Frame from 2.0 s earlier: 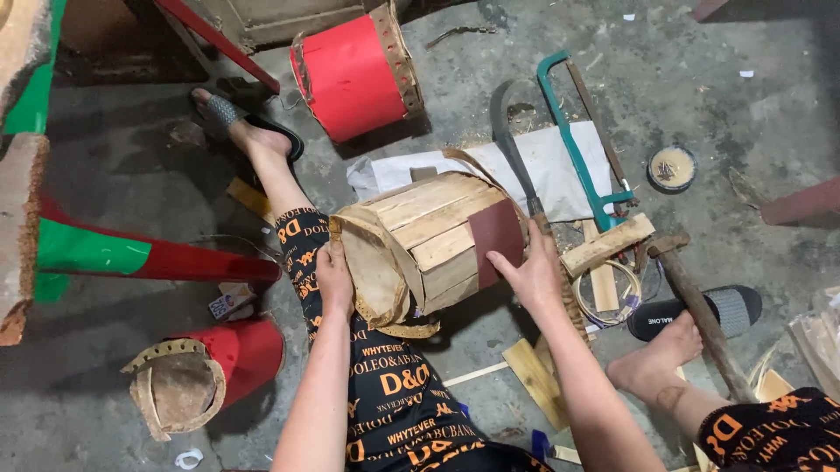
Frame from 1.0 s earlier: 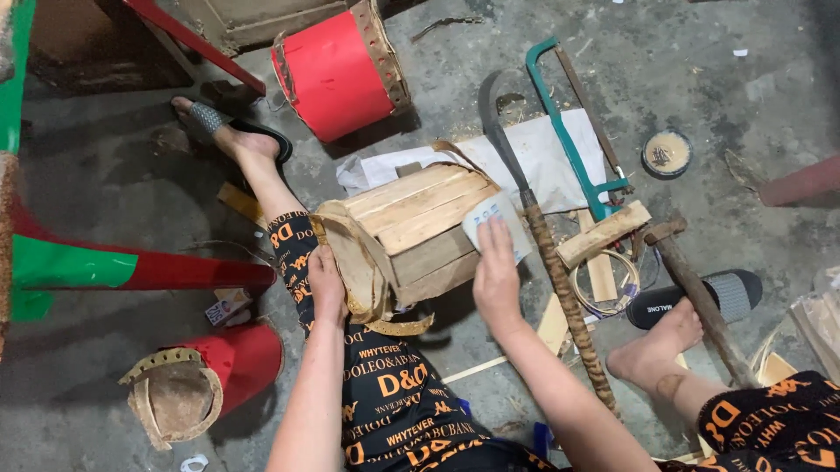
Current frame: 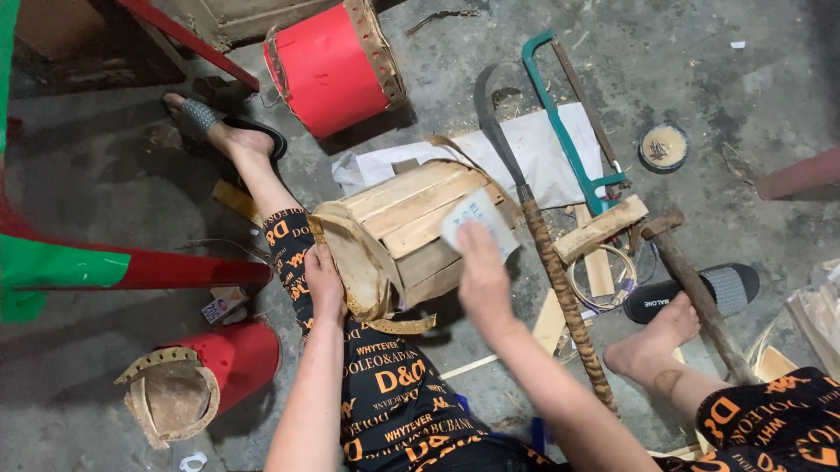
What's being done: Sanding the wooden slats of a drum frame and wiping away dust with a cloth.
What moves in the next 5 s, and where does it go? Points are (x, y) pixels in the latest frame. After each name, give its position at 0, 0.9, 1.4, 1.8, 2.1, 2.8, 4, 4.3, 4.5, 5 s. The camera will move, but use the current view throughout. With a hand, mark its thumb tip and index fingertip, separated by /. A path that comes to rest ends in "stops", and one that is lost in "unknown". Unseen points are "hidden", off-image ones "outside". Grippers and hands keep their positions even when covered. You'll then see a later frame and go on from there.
sandpaper sheet, maroon with white printed back: (478, 227) (461, 233) (427, 235) (422, 215) (444, 208) (491, 213) (464, 236) (442, 263) (471, 239) (502, 229)
right hand: (470, 252)/(459, 227) (454, 261)/(439, 234) (440, 256)/(409, 230) (438, 242)/(400, 211) (456, 234)/(431, 206) (492, 234)/(480, 207) (475, 257)/(458, 227) (447, 283)/(428, 256) (478, 261)/(464, 232) (499, 254)/(490, 219)

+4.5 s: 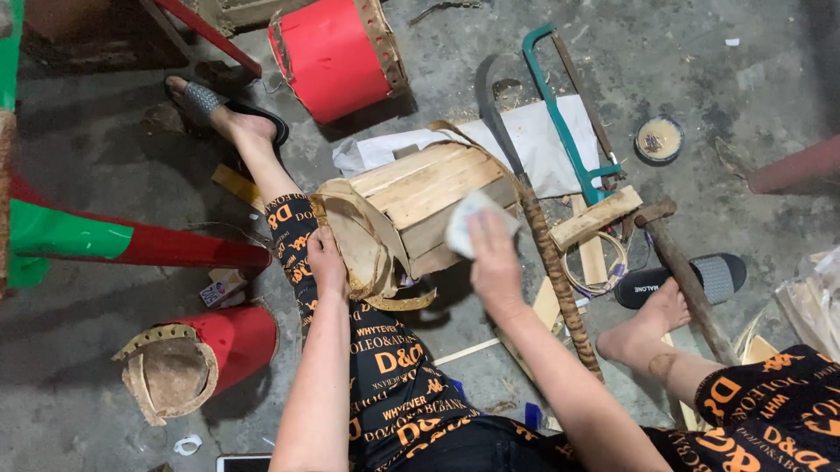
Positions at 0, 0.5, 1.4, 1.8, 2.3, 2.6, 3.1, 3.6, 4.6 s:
wooden slatted drum frame: (412, 223) (415, 225) (415, 231) (422, 230) (433, 243) (441, 242) (448, 241) stops
sandpaper sheet, maroon with white printed back: (479, 224) (509, 215) (475, 212) (485, 204) (480, 203) (490, 200) (455, 203) (459, 201) (466, 197)
left hand: (325, 224)/(325, 226) (328, 225)/(328, 227) (332, 227)/(330, 225) (334, 226)/(332, 224) (353, 221)/(347, 217) (362, 217)/(355, 209) (372, 225)/(361, 213) (387, 248)/(375, 230) (386, 242)/(376, 225)
right hand: (485, 247)/(472, 217) (506, 240)/(498, 205) (483, 236)/(461, 209) (493, 230)/(471, 203) (486, 225)/(471, 202) (494, 224)/(476, 198) (470, 230)/(443, 205) (478, 223)/(453, 205) (473, 220)/(459, 193)

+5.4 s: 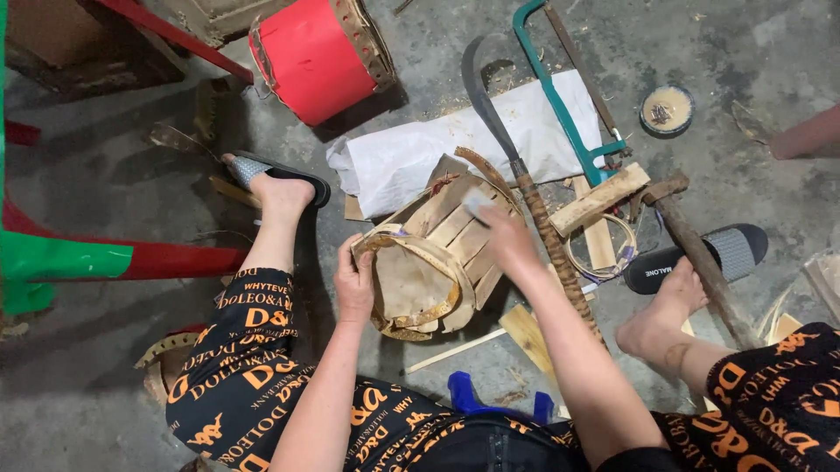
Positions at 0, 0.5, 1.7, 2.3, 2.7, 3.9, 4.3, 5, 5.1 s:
sandpaper sheet, maroon with white printed back: (480, 206) (451, 217) (444, 225) (485, 213) (481, 209) (462, 213) (481, 216) (440, 242) (451, 227)
left hand: (371, 251)/(362, 236) (364, 247)/(356, 234) (352, 246)/(346, 236) (352, 247)/(347, 237) (351, 246)/(346, 236) (348, 245)/(343, 237) stops
right hand: (499, 237)/(474, 212) (476, 244)/(442, 225) (445, 243)/(425, 225) (485, 233)/(470, 213) (477, 220)/(467, 202) (468, 221)/(452, 208) (477, 220)/(470, 207) (454, 254)/(436, 233) (466, 241)/(453, 230)

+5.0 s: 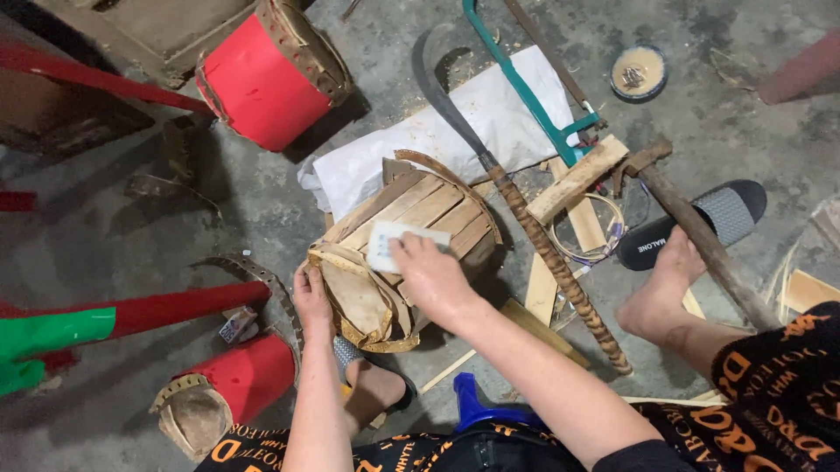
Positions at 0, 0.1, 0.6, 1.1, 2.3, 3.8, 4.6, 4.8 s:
wooden slatted drum frame: (404, 256) (405, 255) (397, 257) (393, 270) (422, 279) (420, 285) (412, 283) (412, 290)
sandpaper sheet, maroon with white printed back: (406, 248) (415, 231) (459, 212) (406, 184) (464, 234) stops
wooden-handled claw hammer: (703, 239) (703, 239) (703, 239) (703, 239) (724, 239) (636, 83) (579, 147) (579, 147)
left hand: (312, 267)/(309, 260) (312, 268)/(309, 260) (310, 270)/(307, 262) (314, 277)/(309, 268) (337, 289)/(341, 280) (340, 300)/(343, 288) (336, 293)/(340, 281) (334, 291)/(338, 281)
right hand: (413, 263)/(393, 243) (423, 248)/(410, 237) (461, 228)/(452, 207) (427, 206)/(395, 176) (740, 275)/(767, 256) (634, 135)/(652, 129) (661, 186)/(672, 165) (693, 227)/(707, 206)

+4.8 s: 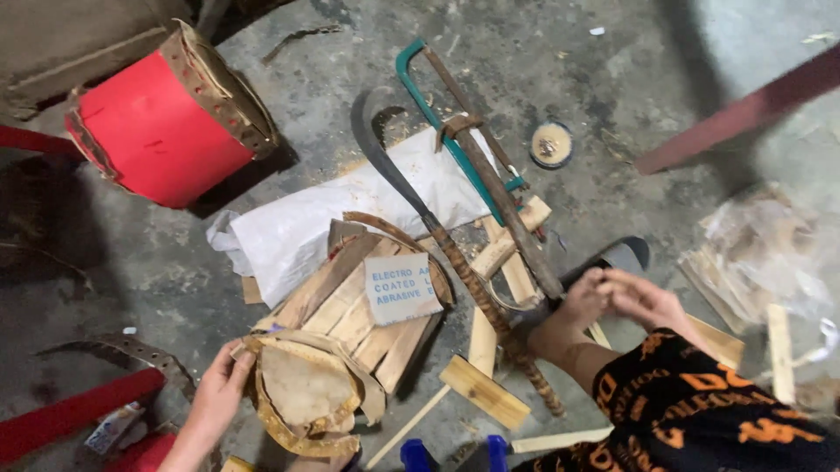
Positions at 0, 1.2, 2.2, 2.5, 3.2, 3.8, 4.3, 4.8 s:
wooden slatted drum frame: (344, 344) (347, 335) (343, 327) (345, 322) (314, 312) (320, 309) (321, 314) (327, 309)
sandpaper sheet, maroon with white printed back: (402, 287) (402, 287) (418, 277) (440, 231) (405, 216) (336, 275) (329, 242) (336, 286)
left hand: (248, 359)/(251, 343) (253, 350)/(260, 336) (267, 335)/(269, 314) (262, 347)/(260, 325) (247, 347)/(237, 323) (249, 346)/(240, 326) stops
right hand: (603, 268)/(609, 248) (627, 229)/(614, 239) (439, 301)/(406, 260) (431, 232)/(441, 226) (397, 216)/(414, 220) (352, 286)/(319, 283) (327, 246)/(317, 248) (348, 302)/(312, 298)

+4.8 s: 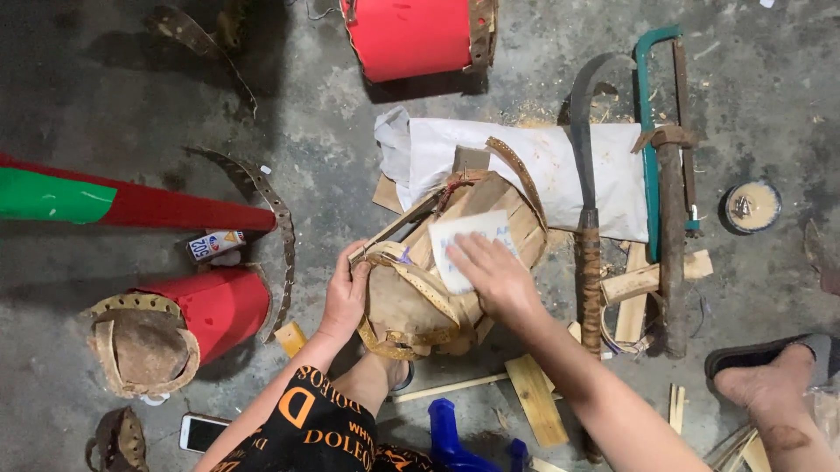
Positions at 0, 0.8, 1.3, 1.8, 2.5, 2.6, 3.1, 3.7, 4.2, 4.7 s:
sandpaper sheet, maroon with white printed back: (472, 249) (518, 254) (516, 274) (528, 267) (526, 239) (510, 261) (488, 227) (461, 226) (499, 196) (513, 263)
right hand: (475, 269)/(447, 249) (517, 272)/(498, 252) (521, 284)/(506, 262) (524, 295)/(517, 264) (521, 267)/(518, 241) (491, 282)/(487, 260) (492, 257)/(482, 237) (447, 247)/(433, 238) (498, 220)/(491, 202) (499, 281)/(486, 254)

